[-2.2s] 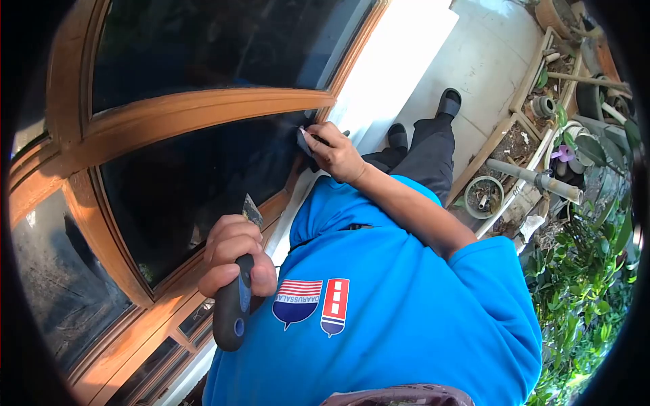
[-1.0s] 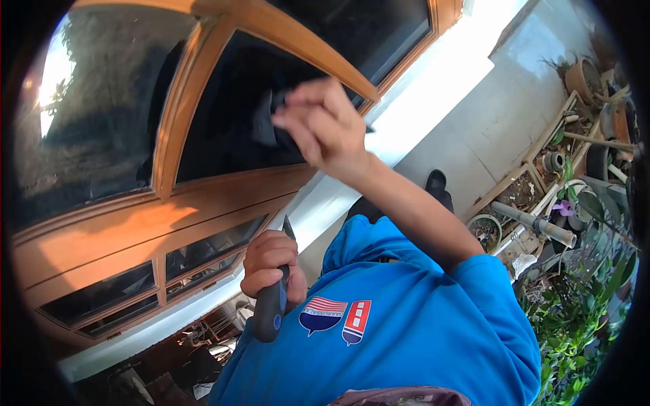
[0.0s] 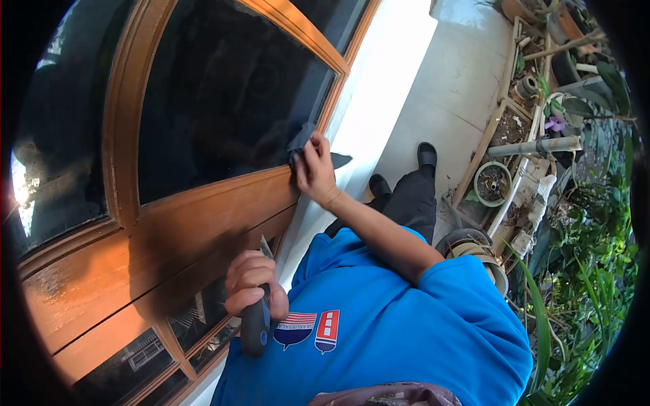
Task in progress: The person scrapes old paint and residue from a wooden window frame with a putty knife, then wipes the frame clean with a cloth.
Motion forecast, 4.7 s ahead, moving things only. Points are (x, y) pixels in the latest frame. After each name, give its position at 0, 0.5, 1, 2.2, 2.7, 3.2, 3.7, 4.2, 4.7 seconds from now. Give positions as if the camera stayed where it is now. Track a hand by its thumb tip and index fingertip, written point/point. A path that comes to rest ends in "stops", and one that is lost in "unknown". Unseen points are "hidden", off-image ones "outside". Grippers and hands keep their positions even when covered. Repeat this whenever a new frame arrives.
putty knife with gray and blue handle: (259, 296) (253, 295) (258, 308) (261, 309) (258, 301) (266, 291) (269, 287) stops
dark gray cloth: (307, 150) (308, 167) (284, 155) (320, 170) (311, 145) (337, 147) (324, 154) (311, 151) (300, 153)
left hand: (278, 282)/(254, 291) (277, 295)/(252, 288) (279, 304)/(256, 301) (285, 300)/(263, 300) (281, 294)/(260, 292) (291, 280)/(269, 280) (294, 276)/(272, 276) stops
right hand: (297, 158)/(301, 138) (319, 161)/(312, 156) (278, 157)/(290, 141) (326, 161)/(326, 156) (311, 149)/(313, 142) (339, 133)/(342, 127) (327, 149)/(327, 138) (317, 166)/(308, 152) (307, 168)/(293, 154)

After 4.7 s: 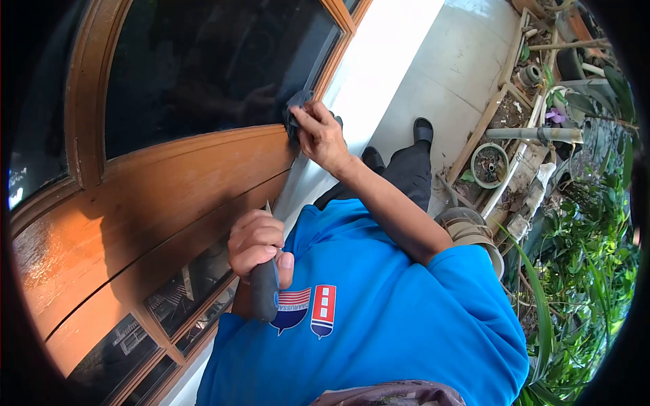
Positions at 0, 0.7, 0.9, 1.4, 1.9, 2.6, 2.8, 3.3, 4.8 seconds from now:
putty knife with gray and blue handle: (265, 264) (270, 258) (308, 216) (282, 248) (283, 244) (277, 260) (278, 253) (283, 241) (281, 239)
dark gray cloth: (299, 112) (297, 118) (323, 131) (304, 97) (310, 107) (315, 95) (322, 99) (309, 120) (282, 110)
left hand: (293, 250)/(269, 249) (296, 245)/(275, 242) (329, 205)/(321, 200) (307, 237)/(289, 249) (309, 231)/(289, 238) (302, 246)/(282, 251) (304, 239)/(286, 245) (308, 226)/(291, 230) (307, 227)/(290, 228)
right hand: (305, 129)/(291, 112) (307, 134)/(288, 116) (332, 138)/(321, 120) (310, 109)/(304, 95) (319, 116)/(315, 102) (314, 100)/(317, 90) (332, 89)/(327, 75) (311, 130)/(306, 120) (276, 125)/(263, 114)

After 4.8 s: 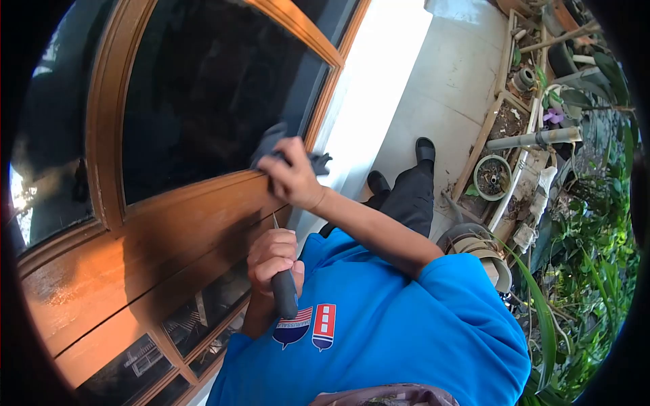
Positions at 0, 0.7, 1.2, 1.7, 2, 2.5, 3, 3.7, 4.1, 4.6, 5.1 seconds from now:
putty knife with gray and blue handle: (280, 269) (265, 280) (271, 280) (289, 269) (290, 269) (283, 272) (276, 274) (283, 271) (283, 279) (287, 280) (285, 285)
dark gray cloth: (278, 150) (222, 49) (223, 5) (333, 75) (349, 56) (288, 116) (310, 137) (320, 114) (274, 164) (326, 152) (276, 139)
left hand: (303, 258)/(287, 259) (289, 268)/(270, 274) (295, 268)/(277, 277) (311, 257)/(295, 260) (313, 254)/(297, 257) (307, 258)/(287, 263) (298, 260)/(279, 265) (303, 257)/(287, 261) (304, 261)/(287, 267) (309, 266)/(292, 270) (305, 268)/(288, 275)
right hand: (275, 164)/(262, 156) (189, 80)/(158, 64) (236, 39)/(212, 16) (331, 80)/(344, 51) (337, 69)/(336, 50) (291, 131)/(281, 97) (319, 157)/(306, 136) (321, 133)/(316, 110) (290, 179)/(265, 154) (332, 169)/(317, 152) (291, 161)/(264, 157)

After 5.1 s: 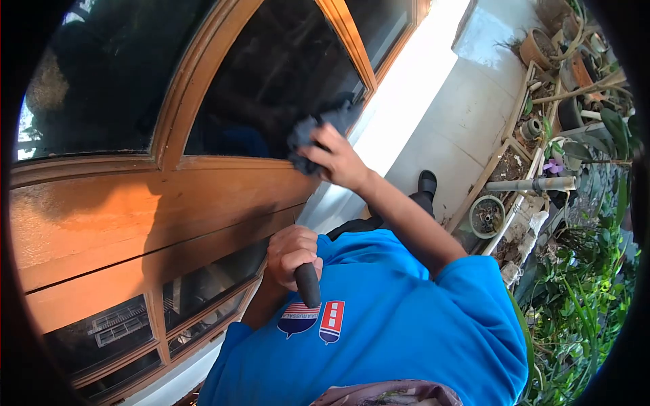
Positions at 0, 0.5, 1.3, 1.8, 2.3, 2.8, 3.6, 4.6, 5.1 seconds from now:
putty knife with gray and blue handle: (304, 266) (301, 258) (304, 255) (308, 257) (296, 268) (292, 273) (294, 259) (373, 179) (353, 192)
dark gray cloth: (313, 139) (363, 87) (338, 32) (358, 89) (291, 10) (234, 153) (345, 157) (400, 172) (390, 171)
left hand: (323, 255)/(312, 255) (321, 250)/(309, 249) (323, 246)/(311, 244) (326, 249)/(317, 246) (315, 256)/(303, 258) (310, 261)/(298, 261) (313, 252)/(302, 249) (394, 182)/(386, 176) (368, 189)/(363, 175)
right hand: (320, 162)/(300, 152) (365, 97)/(363, 71) (354, 63)/(337, 14) (359, 103)/(357, 73) (279, 35)/(280, 0) (253, 184)/(212, 154) (331, 170)/(332, 150) (410, 170)/(392, 164) (394, 176)/(393, 157)

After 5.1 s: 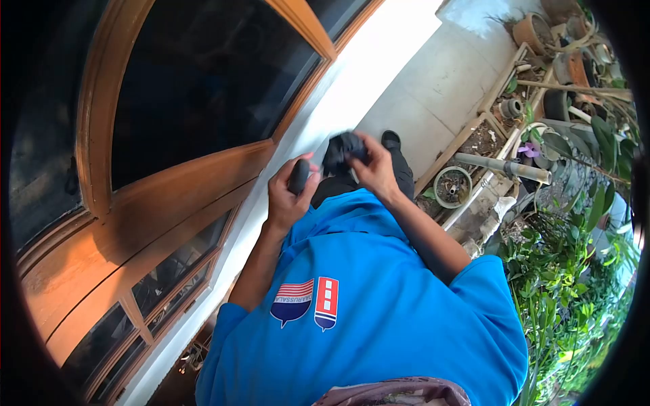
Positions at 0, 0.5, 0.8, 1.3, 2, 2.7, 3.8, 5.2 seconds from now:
putty knife with gray and blue handle: (299, 179) (269, 231) (260, 233) (257, 230) (260, 229) (259, 231) (260, 236) (261, 239)
dark gray cloth: (343, 151) (288, 138) (296, 137) (292, 136) (287, 140) (279, 142) (249, 160) (295, 119)
left hand: (315, 175)/(311, 160) (279, 223)/(282, 208) (270, 227)/(273, 213) (266, 223)/(270, 210) (271, 222)/(275, 210) (269, 224)/(272, 212) (269, 228)/(273, 217) (270, 231)/(275, 218)
right hand: (347, 156)/(347, 136) (284, 159)/(282, 143) (295, 145)/(296, 127) (281, 154)/(289, 137) (280, 150)/(279, 132) (276, 146)/(280, 134) (250, 170)/(243, 156) (287, 132)/(286, 115)

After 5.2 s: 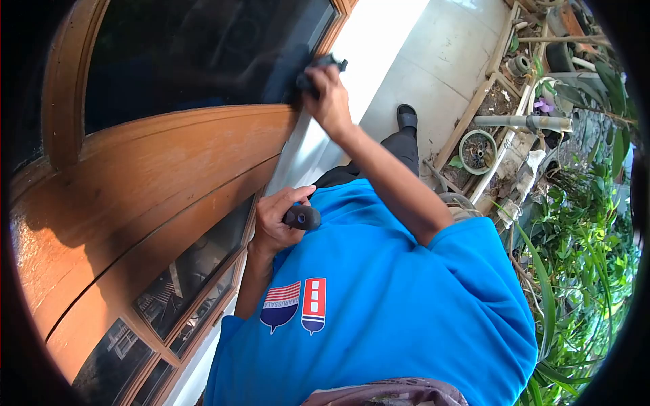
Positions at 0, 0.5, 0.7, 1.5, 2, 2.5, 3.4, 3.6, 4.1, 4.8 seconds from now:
putty knife with gray and blue handle: (298, 216) (299, 217) (295, 217) (301, 213) (306, 214) (306, 221) (264, 278) (265, 277) (261, 289) (266, 288)
dark gray cloth: (317, 77) (297, 97) (319, 84) (327, 110) (254, 116) (353, 129) (250, 138) (266, 135) (229, 166) (164, 238)
left hand: (307, 206)/(313, 186) (309, 205)/(315, 188) (306, 210)/(311, 190) (311, 205)/(318, 185) (317, 206)/(322, 186) (315, 212)/(323, 192) (284, 259)/(278, 260) (283, 258)/(277, 261) (273, 267)/(267, 271) (279, 271)/(272, 272)
right hand: (309, 94)/(307, 73) (298, 112)/(289, 93) (315, 107)/(310, 89) (324, 115)/(324, 101) (240, 130)/(234, 112) (356, 120)/(353, 109) (256, 168)/(232, 164) (273, 157)/(255, 154) (241, 192)/(219, 197) (186, 263)/(164, 279)

